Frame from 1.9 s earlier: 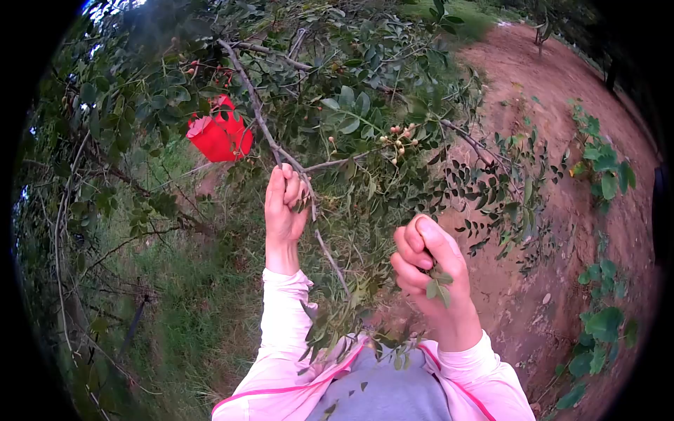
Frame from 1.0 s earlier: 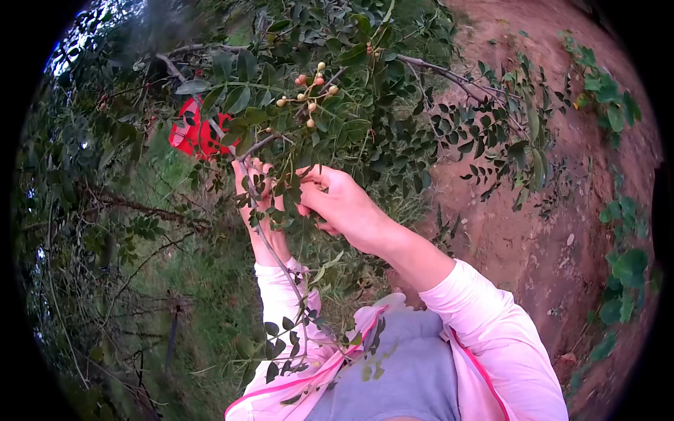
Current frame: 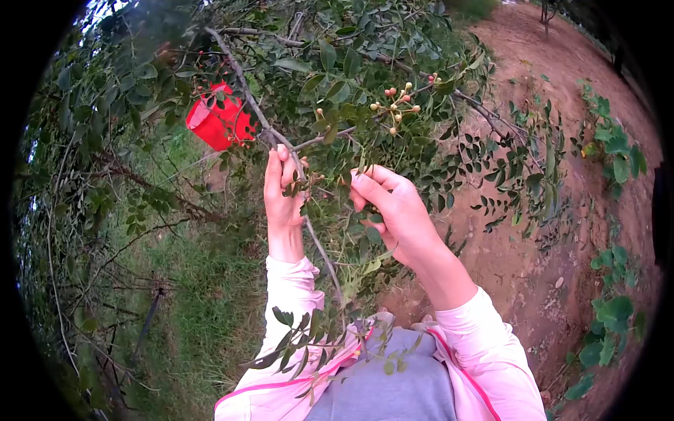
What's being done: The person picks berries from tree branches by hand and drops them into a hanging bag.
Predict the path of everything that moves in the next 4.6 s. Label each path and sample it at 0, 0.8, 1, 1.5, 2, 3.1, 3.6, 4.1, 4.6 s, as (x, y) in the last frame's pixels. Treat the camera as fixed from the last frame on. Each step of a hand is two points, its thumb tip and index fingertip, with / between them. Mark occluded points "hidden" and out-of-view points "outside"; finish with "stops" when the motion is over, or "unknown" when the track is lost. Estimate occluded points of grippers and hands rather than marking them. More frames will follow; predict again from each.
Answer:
forked leafy tree branch: (268, 128) (270, 127) (269, 128) (267, 126) (276, 132) (282, 130) (275, 127) (271, 138) (275, 148)
handful of small berries with leaves: (372, 214) (385, 203) (366, 168) (358, 176) (452, 218) (435, 241) (475, 271) (447, 253) (471, 165)
cluster of yellow and red berries: (397, 104) (397, 104) (397, 104) (397, 104) (397, 104) (430, 226) hidden hidden hidden
left hand: (269, 153)/(285, 156) (269, 151)/(285, 154) (268, 152)/(285, 156) (269, 152)/(284, 158) (278, 155)/(293, 161) (286, 150)/(300, 157) (274, 150)/(288, 147) (270, 161)/(287, 159) (271, 163)/(285, 171)
right hand: (358, 178)/(347, 185) (378, 174)/(366, 183) (350, 146)/(342, 153) (318, 156)/(320, 161) (462, 168)/(425, 188) (418, 199)/(395, 216) (472, 231)/(469, 266) (437, 210)/(411, 221) (460, 105)/(438, 119)

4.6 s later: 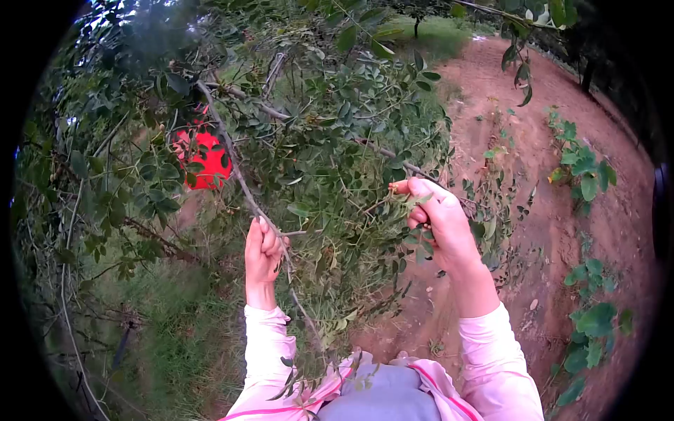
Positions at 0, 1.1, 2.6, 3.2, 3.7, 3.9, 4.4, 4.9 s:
forked leafy tree branch: (256, 208) (255, 204) (245, 200) (249, 201) (249, 202) (249, 201) (252, 197) (255, 192)
handful of small berries with leaves: (424, 229) (480, 292) hidden (361, 147) (376, 143) (382, 141) (400, 137) (452, 350)
right hand: (416, 180)/(397, 190) (481, 252)/(471, 253) (296, 165)/(296, 158) (339, 110)/(329, 132) (293, 226)/(308, 225) (294, 232)/(320, 235) (381, 102)/(374, 125) (465, 315)/(461, 343)

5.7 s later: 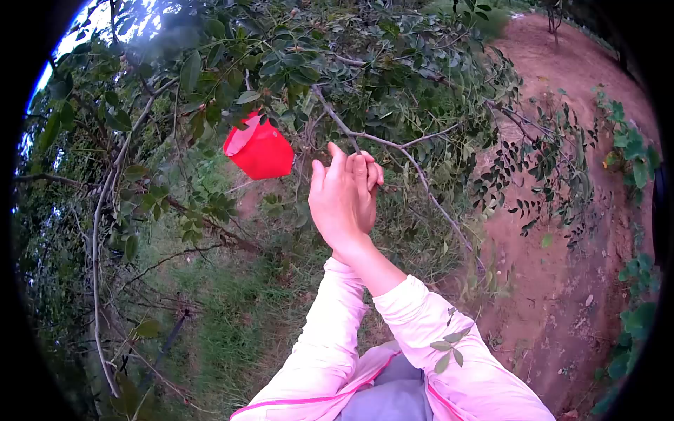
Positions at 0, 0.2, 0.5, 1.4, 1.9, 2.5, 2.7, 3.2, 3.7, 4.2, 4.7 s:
forked leafy tree branch: (349, 133) (350, 134) (352, 134) (339, 132) (356, 136) (357, 134) (359, 135) (356, 138) (353, 138) (355, 137) (331, 19)
handful of small berries with leaves: hidden hidden hidden (455, 342) (476, 335) (493, 328) (491, 326) hidden hidden hidden hidden
left hand: (357, 159)/(374, 161) (358, 159)/(373, 162) (361, 158)/(374, 162) (350, 159)/(361, 158) (365, 161)/(379, 163) (363, 156)/(377, 161) (363, 157)/(378, 161) (365, 164)/(379, 168) (362, 161)/(376, 163) (367, 163)/(380, 164) (349, 33)/(363, 35)
right hand: (324, 164)/(340, 149) (318, 152)/(327, 156) (319, 152)/(328, 160) (447, 318)/(451, 334) (494, 308)/(499, 326) (488, 305)/(489, 312) (488, 302)/(492, 316) (481, 307)/(489, 323) (503, 302)/(501, 312) (488, 320)/(476, 316) (476, 331)/(464, 329)

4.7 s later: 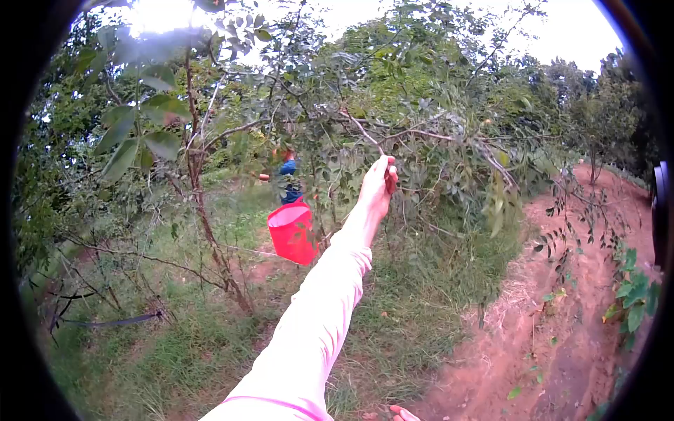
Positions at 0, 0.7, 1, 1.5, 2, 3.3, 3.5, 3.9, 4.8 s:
forked leafy tree branch: (377, 145) (369, 200) (357, 244) (339, 279) stops
handful of small berries with leaves: hidden (449, 406) (456, 285) hidden hidden (384, 218) (372, 211) (367, 216) (372, 223)
left hand: (383, 157)/(390, 161) (370, 216)/(375, 224) (357, 258)/(362, 267) (336, 296)/(342, 303) (329, 303)/(334, 310) (334, 299)/(340, 306) stops
right hand: (405, 410)/(395, 407) (461, 380)/(448, 389) (450, 237)/(430, 241) (377, 167)/(377, 170) (357, 169)/(361, 176) (375, 207)/(370, 203) (366, 203)/(363, 196) (360, 205)/(359, 197) (366, 209)/(364, 214)

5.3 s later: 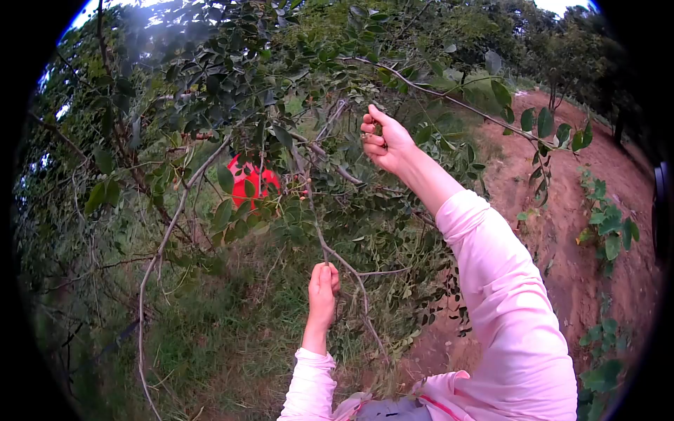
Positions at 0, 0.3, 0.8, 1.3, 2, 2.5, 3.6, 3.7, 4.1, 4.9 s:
right hand: (373, 105)/(361, 117) (326, 90)/(324, 99) (309, 104)/(321, 107) (308, 98)/(316, 100) (359, 194)/(364, 212) (378, 233)/(382, 234) (387, 173)/(375, 184) (375, 153)/(363, 162) (346, 104)/(344, 106) (327, 105)/(335, 110)

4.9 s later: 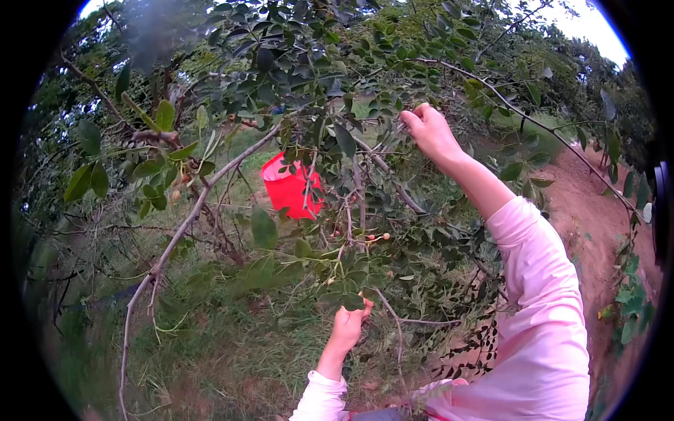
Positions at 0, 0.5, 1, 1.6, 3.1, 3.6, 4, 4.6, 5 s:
forked leafy tree branch: (369, 282) (374, 282) (369, 292) hidden (380, 264) (381, 267) (402, 259) (394, 242) hidden
handful of small berries with leaves: hidden (415, 155) (231, 225) (176, 229) outside hidden hidden hidden hidden
left hand: (364, 301)/(370, 305) (363, 299)/(371, 303) (361, 302)/(369, 305) (366, 309)/(373, 293) (383, 288)/(386, 292) (382, 290)/(385, 293) (403, 283)/(404, 284) (399, 278)/(407, 276) (402, 276)/(416, 268)
right hand: (405, 112)/(412, 120) (384, 121)/(370, 125) (199, 147)/(167, 183) (161, 148)/(156, 205) outside unknown

